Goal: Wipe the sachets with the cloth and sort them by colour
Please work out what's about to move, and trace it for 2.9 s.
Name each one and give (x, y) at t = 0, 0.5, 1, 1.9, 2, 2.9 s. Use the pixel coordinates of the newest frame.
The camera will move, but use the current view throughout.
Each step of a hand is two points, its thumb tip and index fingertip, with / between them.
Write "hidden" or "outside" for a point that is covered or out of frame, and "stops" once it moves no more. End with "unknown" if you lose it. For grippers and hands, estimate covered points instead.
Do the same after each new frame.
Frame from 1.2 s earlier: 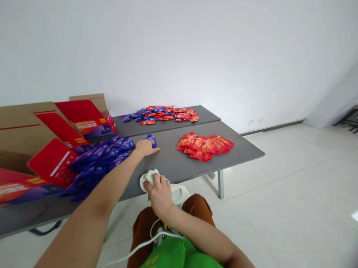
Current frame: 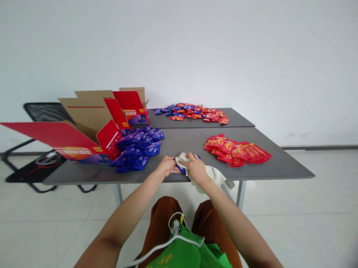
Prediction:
blue sachet: (181, 168) (182, 166) (183, 161) (172, 169) (175, 167) (175, 167)
left hand: (179, 162)/(180, 159) (176, 156)/(180, 157) (176, 163)/(175, 157) (176, 176)/(180, 174) (177, 177)/(181, 173) (175, 175)/(180, 171)
right hand: (187, 164)/(179, 159) (188, 165)/(178, 159) (203, 156)/(196, 146) (179, 169)/(173, 166) (186, 164)/(179, 159) (189, 164)/(181, 160)

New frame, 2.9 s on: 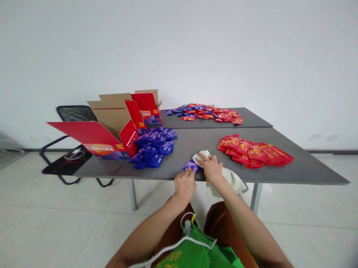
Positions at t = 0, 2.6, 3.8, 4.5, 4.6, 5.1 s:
white cloth: (228, 179) (232, 182) (215, 160) (209, 169) (211, 161) (207, 174)
red sachet: (189, 118) (198, 151) (190, 157) (192, 159) (193, 154) (191, 151)
left hand: (189, 175)/(194, 171) (195, 154)/(200, 157) (186, 168)/(190, 165) (189, 166)/(187, 162) (193, 162)/(187, 154) (188, 159)/(188, 159)
right hand: (203, 164)/(194, 161) (212, 163)/(208, 158) (196, 157)/(191, 154) (203, 148)/(200, 140) (210, 145)/(207, 134) (202, 163)/(196, 147)

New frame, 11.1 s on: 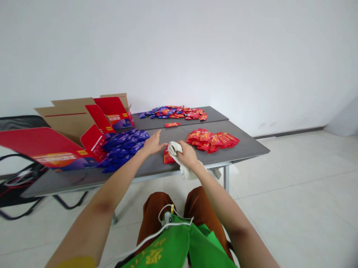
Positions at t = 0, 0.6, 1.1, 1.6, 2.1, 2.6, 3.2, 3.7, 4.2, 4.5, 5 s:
white cloth: (181, 159) (188, 157) (184, 152) (187, 152) (181, 160) (182, 158) (183, 155) (188, 162) (190, 165) stops
red sachet: (168, 156) (169, 159) (168, 158) (168, 155) (164, 148) (160, 157) (162, 156) (162, 155) (155, 148) (151, 141) (208, 129)
left hand: (166, 145)/(162, 132) (168, 167)/(168, 162) (166, 168)/(170, 161) (173, 159)/(167, 163) (169, 156)/(169, 160) (158, 155)/(161, 162) (160, 163)/(161, 168) (161, 161)/(163, 166) (156, 152)/(160, 159) (152, 142)/(152, 144) (216, 135)/(216, 136)
right hand: (180, 151)/(176, 146) (171, 153)/(167, 149) (168, 150)/(165, 147) (170, 143)/(168, 141) (179, 154)/(174, 148) (166, 148)/(163, 145) (167, 147)/(165, 145) (170, 151)/(169, 150) (172, 150)/(171, 151) (174, 152)/(172, 152) unknown

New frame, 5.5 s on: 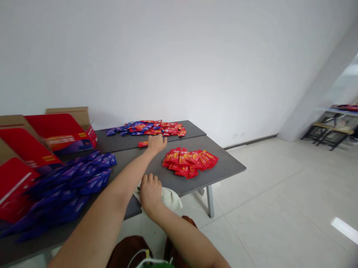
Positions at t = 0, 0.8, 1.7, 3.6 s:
white cloth: (169, 199) (155, 195) (160, 199) (138, 213)
red sachet: (144, 144) (142, 162) (125, 197) (128, 185)
left hand: (166, 139)/(162, 138) (140, 170)/(137, 164) (122, 209)/(119, 197) (109, 193)/(111, 195)
right hand: (147, 182)/(145, 181) (151, 174)/(153, 171) (131, 187)/(132, 182) (108, 204)/(105, 197)

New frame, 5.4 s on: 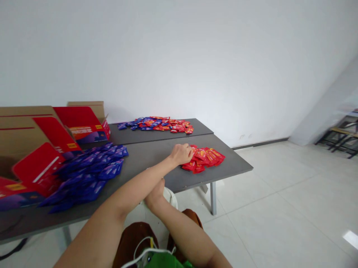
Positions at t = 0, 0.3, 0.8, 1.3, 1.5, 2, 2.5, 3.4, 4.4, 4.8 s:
white cloth: (168, 199) (165, 195) (159, 173) (158, 170) (158, 189) (161, 201) (156, 191) (161, 186) stops
red sachet: hidden hidden (161, 127) (161, 130) (162, 137) (140, 175) (141, 176) (135, 185) (127, 190) (127, 189)
left hand: (191, 151)/(189, 151) (153, 140)/(152, 141) (156, 131)/(155, 128) (160, 133)/(159, 132) (162, 140)/(159, 139) (134, 198)/(139, 194) (124, 206)/(132, 205) (123, 192)/(128, 190) (126, 189)/(130, 185) (126, 189)/(131, 185)
right hand: (146, 179)/(145, 174) (149, 182)/(149, 176) (159, 177)/(158, 166) (158, 178)/(156, 167) (157, 172)/(156, 166) (137, 189)/(133, 182) (128, 190)/(127, 185) (147, 163)/(155, 166) (135, 180)/(135, 174) (136, 179)/(136, 176)

